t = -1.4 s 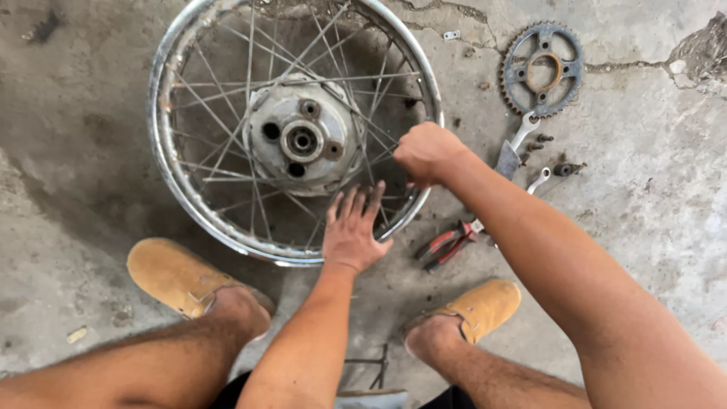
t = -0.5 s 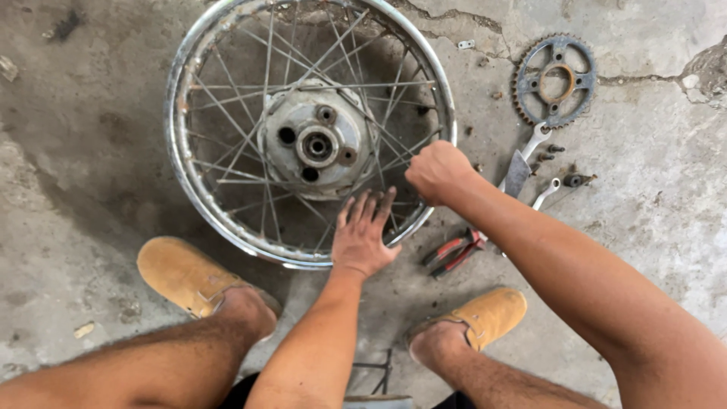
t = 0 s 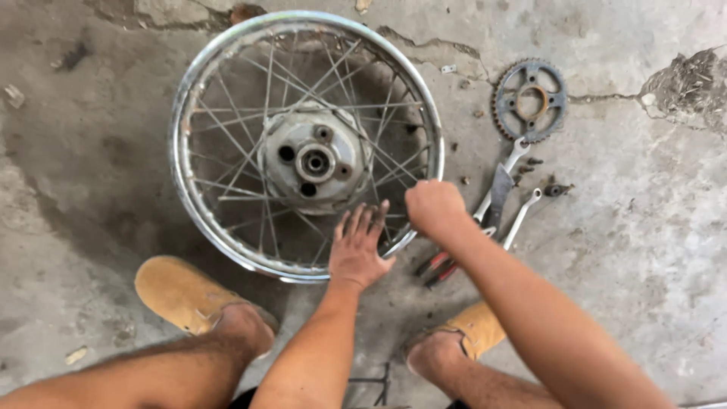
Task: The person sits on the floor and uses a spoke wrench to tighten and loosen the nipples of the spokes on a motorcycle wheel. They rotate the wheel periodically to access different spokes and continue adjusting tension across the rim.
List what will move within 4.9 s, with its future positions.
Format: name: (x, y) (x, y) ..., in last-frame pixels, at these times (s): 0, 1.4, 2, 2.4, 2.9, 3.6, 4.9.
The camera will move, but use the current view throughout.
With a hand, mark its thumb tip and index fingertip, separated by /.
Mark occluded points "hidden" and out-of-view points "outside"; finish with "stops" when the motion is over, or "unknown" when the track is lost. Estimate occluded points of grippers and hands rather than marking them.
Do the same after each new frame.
small dark spoke wrench: hidden (413, 238) hidden hidden hidden (431, 212) hidden
right hand: (421, 200)/(425, 210) (412, 245)/(418, 251) (425, 195)/(435, 189) (423, 185)/(428, 176) (424, 211)/(429, 215) (439, 219)/(441, 217) (433, 212)/(440, 210)

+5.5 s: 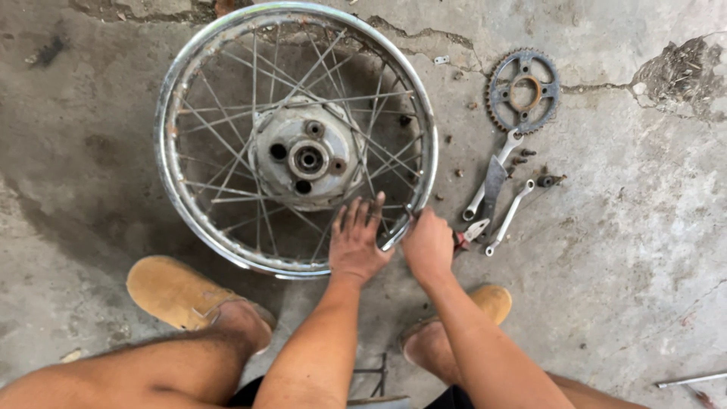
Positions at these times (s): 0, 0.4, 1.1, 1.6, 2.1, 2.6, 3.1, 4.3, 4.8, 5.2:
small dark spoke wrench: (411, 215) (412, 217) (426, 194) hidden hidden hidden (413, 218) (414, 217) (418, 210) (408, 221)
right hand: (413, 223)/(420, 226) (406, 242)/(425, 221) (409, 186)/(422, 191) (401, 158)/(404, 160) (417, 191)/(421, 192) (419, 220)/(427, 225) (412, 230)/(418, 231) (417, 229)/(414, 227) (422, 220)/(419, 216) (402, 232)/(410, 229)

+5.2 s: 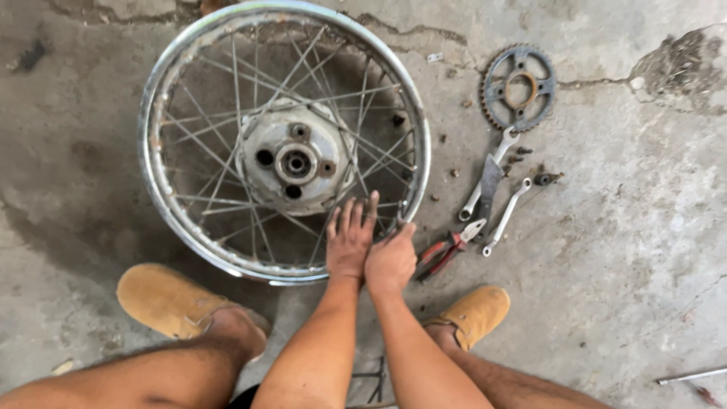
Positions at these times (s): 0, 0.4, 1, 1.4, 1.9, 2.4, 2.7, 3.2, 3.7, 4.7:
small dark spoke wrench: (400, 222) (414, 218) (418, 190) (412, 201) (404, 215) (408, 200) (411, 192) (408, 215) (415, 185) hidden
right hand: (394, 233)/(401, 229) (418, 222)/(418, 221) (408, 188)/(415, 184) (408, 182)/(414, 179) (399, 232)/(411, 220) (408, 189)/(420, 195) (406, 190)/(413, 184) (408, 228)/(413, 222) (404, 178)/(410, 184) (407, 187)/(419, 189)

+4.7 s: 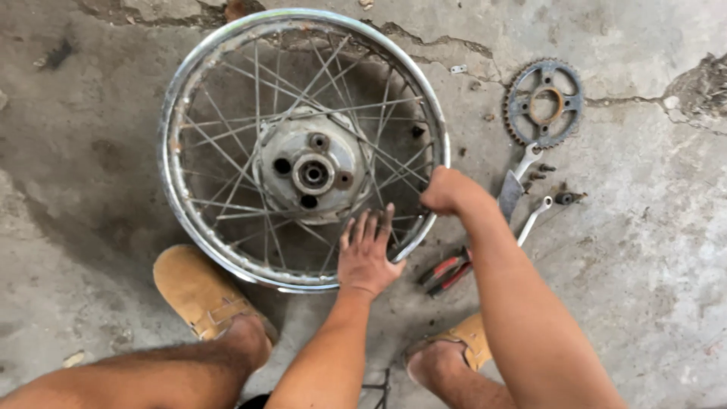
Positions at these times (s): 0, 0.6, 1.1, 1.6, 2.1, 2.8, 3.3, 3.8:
small dark spoke wrench: hidden (444, 210) (436, 198) (423, 228) (423, 239) (438, 196) (432, 210) (420, 235)
right hand: (426, 198)/(439, 199) (433, 208)/(443, 215) (422, 189)/(432, 186) (423, 239)/(423, 236) (424, 251)/(422, 244) (432, 199)/(445, 205) (425, 203)/(433, 199) (417, 246)/(428, 238)

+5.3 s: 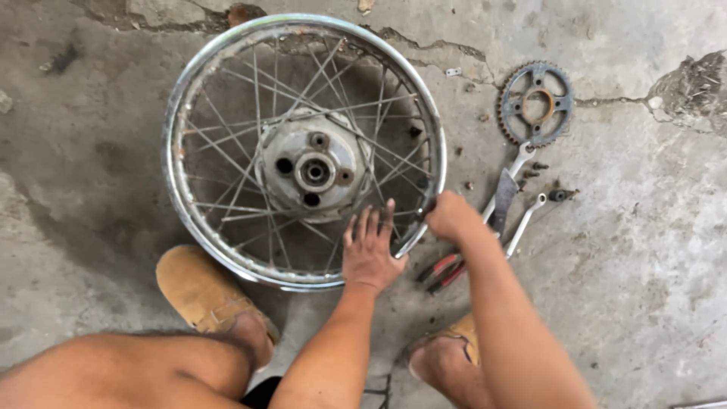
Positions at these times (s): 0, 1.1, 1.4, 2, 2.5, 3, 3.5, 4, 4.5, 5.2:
small dark spoke wrench: (426, 210) (422, 204) (420, 203) (423, 201) (425, 200) (415, 232) (420, 209) (412, 232) (435, 201) (421, 219)
right hand: (433, 216)/(435, 217) (412, 156)/(420, 158) (418, 216)/(427, 200) (431, 203)/(435, 208) (420, 189)/(425, 187) (415, 239)/(410, 233) (426, 202)/(433, 203) (410, 249)/(409, 234) (428, 191)/(435, 194) (424, 227)/(424, 230)

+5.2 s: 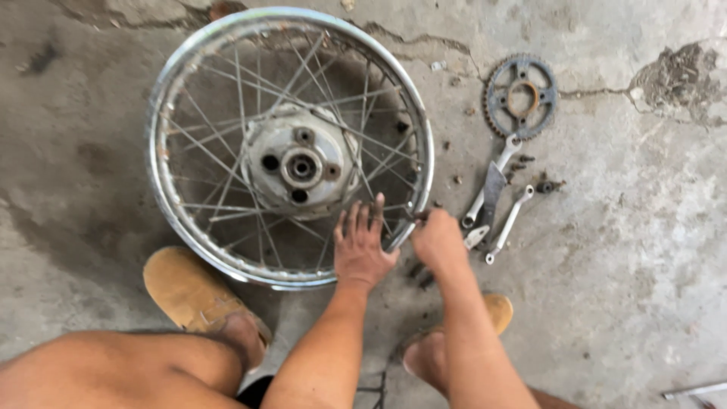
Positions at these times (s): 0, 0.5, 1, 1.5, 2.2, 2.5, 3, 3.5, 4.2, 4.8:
chrome spoked motorcycle wheel: (294, 153) (297, 157) (300, 159) (297, 149) (306, 146) (326, 135) (299, 164) (289, 166) (301, 161) (308, 165)
small dark spoke wrench: (417, 216) (421, 190) (414, 206) (407, 222) (399, 243) (393, 259) (424, 250) (414, 239) (425, 229) (421, 234)
left hand: (395, 250)/(379, 196) (395, 248)/(379, 197) (396, 248)/(382, 198) (403, 245)/(381, 192) (370, 260)/(384, 220) (329, 258)/(355, 234) (371, 266)/(364, 243) (360, 248)/(368, 219) (368, 234)/(377, 210) (360, 253)/(383, 211)
right hand: (420, 224)/(420, 227) (424, 184)/(434, 192) (408, 190)/(416, 195) (401, 244)/(407, 223) (396, 252)/(393, 243) (390, 265)/(381, 267) (422, 259)/(419, 248) (422, 246)/(418, 244) (431, 236)/(426, 230) (422, 251)/(426, 239)

